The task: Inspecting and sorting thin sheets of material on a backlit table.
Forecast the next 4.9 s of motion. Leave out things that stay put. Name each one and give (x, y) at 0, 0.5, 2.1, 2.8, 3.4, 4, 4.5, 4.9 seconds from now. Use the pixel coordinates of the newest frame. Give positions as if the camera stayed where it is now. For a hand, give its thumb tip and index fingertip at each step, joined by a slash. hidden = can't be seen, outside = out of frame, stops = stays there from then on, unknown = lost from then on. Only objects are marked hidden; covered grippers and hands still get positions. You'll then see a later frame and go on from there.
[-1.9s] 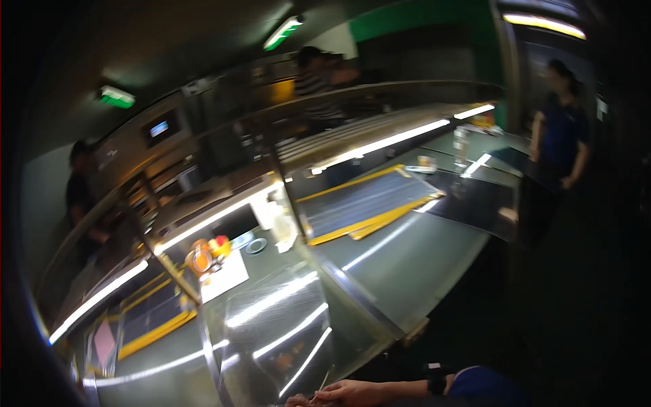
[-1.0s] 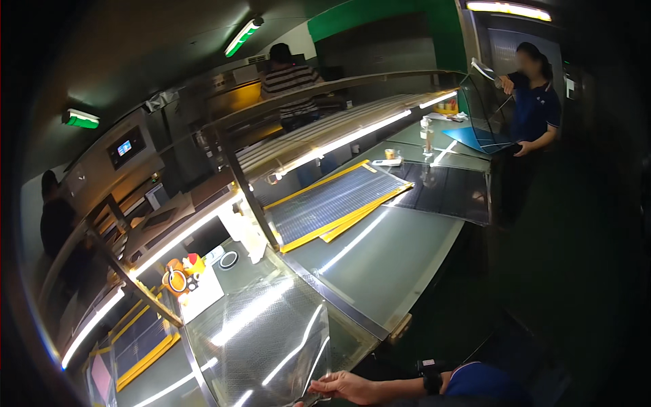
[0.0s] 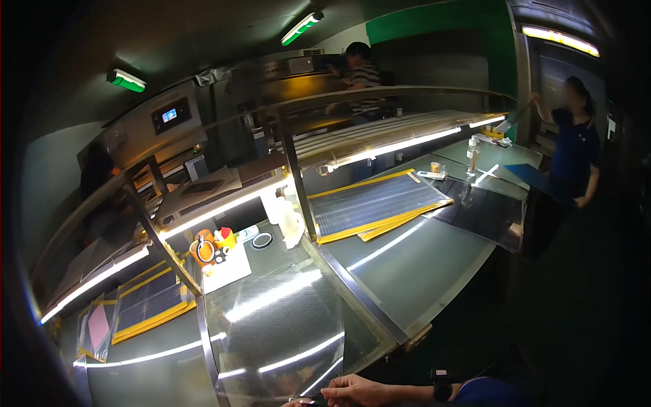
clear textured plastic sheets: (283, 336) (268, 363) (286, 340) (288, 342) (286, 344) (284, 345) (282, 342) (277, 344)
left hand: (299, 406)/outside (245, 402)/(259, 404) outside outside outside (337, 390)/(344, 389) (339, 382)/(346, 379) (337, 384)/(338, 378)
right hand: (327, 391)/(327, 400) (334, 393)/(343, 396) (394, 374)/(399, 371) (396, 363)/(395, 363) (389, 357)/(381, 347) (374, 352)/(368, 342) (363, 374)/(359, 365) (352, 386)/(347, 385)

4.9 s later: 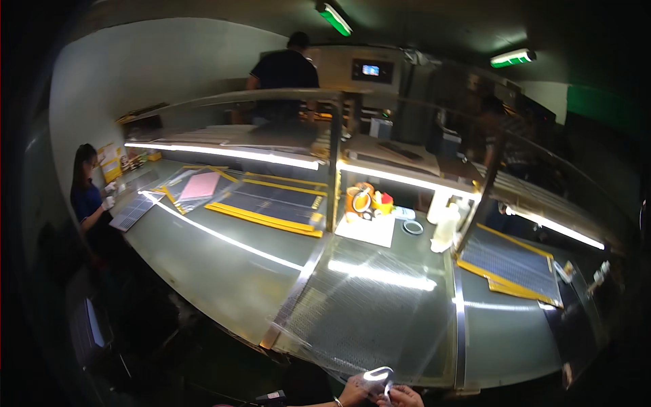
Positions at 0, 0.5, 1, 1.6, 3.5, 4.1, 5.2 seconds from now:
left hand: (381, 380)/(386, 377) (368, 390)/(367, 396) (357, 405)/(359, 403) (359, 373)/(365, 377) outside/(356, 401) (360, 388)/(360, 391) (363, 401)/(368, 398)
right hand: (394, 391)/(389, 387) (481, 373)/(477, 374) (389, 386)/(386, 384) (389, 385)/(385, 379) (403, 368)/(403, 359) (401, 372)/(398, 372) (391, 390)/(386, 389)

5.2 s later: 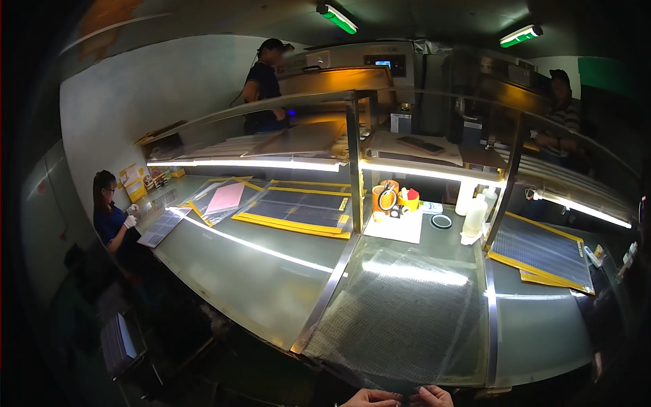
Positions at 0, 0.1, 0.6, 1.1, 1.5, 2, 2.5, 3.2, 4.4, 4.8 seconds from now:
left hand: (394, 403)/(400, 399) (395, 403)/(401, 399) (403, 400)/(407, 401) (413, 393)/(415, 392) (411, 395)/(410, 398) (396, 398)/(400, 395) (399, 403)/(394, 399) (390, 406)/(392, 390) (380, 394)/(388, 390) (369, 391)/(384, 391)
right hand: (423, 392)/(418, 390) (421, 393)/(416, 391) (420, 393)/(415, 399) (427, 393)/(421, 395) (428, 394)/(421, 399) (422, 386)/(412, 390) (419, 384)/(412, 389) (421, 385)/(416, 392) (412, 390)/(406, 393) (409, 390)/(404, 394)

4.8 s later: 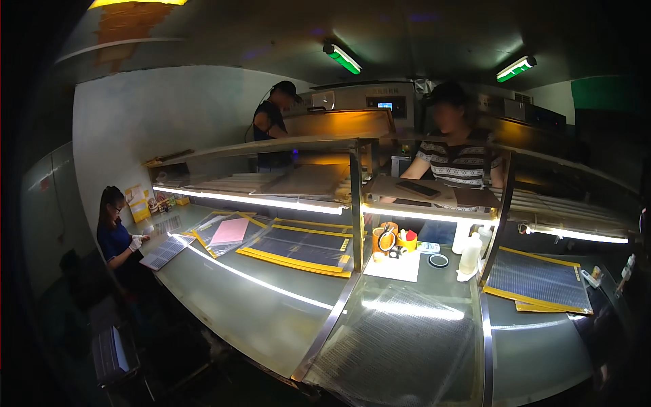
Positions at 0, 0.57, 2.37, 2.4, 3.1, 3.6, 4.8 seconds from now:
clear textured plastic sheets: (397, 348) (400, 359) (407, 364) (408, 365) (406, 366) (385, 381) (429, 368)
clear plastic edge strip: hidden hidden (342, 381) (344, 382) (310, 379) (253, 370) (207, 342)
left hand: outside (268, 376)/(276, 378) (355, 398)/(358, 399) (355, 398)/(358, 399) (281, 365)/(280, 369) (219, 335)/(216, 341) (219, 340)/(213, 344)

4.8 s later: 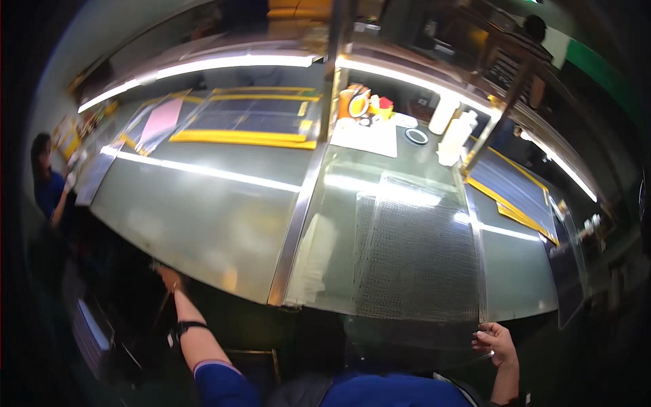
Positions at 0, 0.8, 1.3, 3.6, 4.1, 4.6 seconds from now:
clear textured plastic sheets: (417, 265) (426, 268) (444, 267) (515, 237) stops
stack of grey sheets with yellow edges: hidden hidden hidden (270, 12) (273, 25) (260, 25)
left hand: (168, 259)/(163, 265) (162, 266)/(164, 262) (166, 287)/(163, 283) (176, 52)/(173, 28) (243, 49)/(255, 29) (242, 48)/(241, 48)
right hand: (481, 334)/(482, 327) (441, 346)/(436, 348) (470, 335)/(472, 329) (504, 299)/(513, 294) (485, 295)/(491, 288) (485, 295)/(488, 289)

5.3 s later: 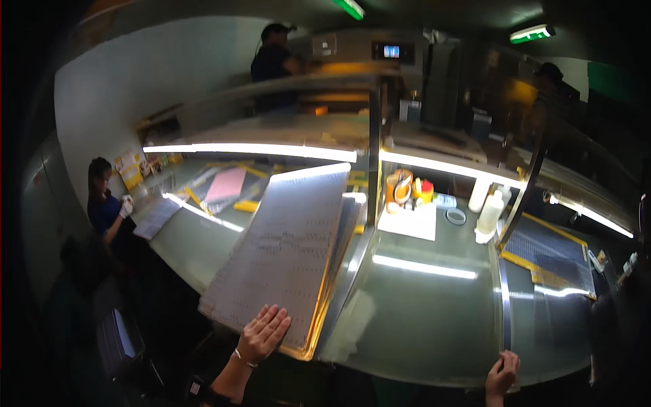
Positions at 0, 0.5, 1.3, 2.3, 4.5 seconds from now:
stack of grey sheets with yellow edges: (285, 254) (323, 296) hidden hidden (287, 309)
left hand: (280, 327)/(289, 318) (272, 356)/(279, 346) (483, 378)/(499, 354) (496, 371)/(508, 348) (275, 356)/(275, 354)
right hand: (503, 362)/(504, 356) (496, 360)/(497, 356) outside outside unknown

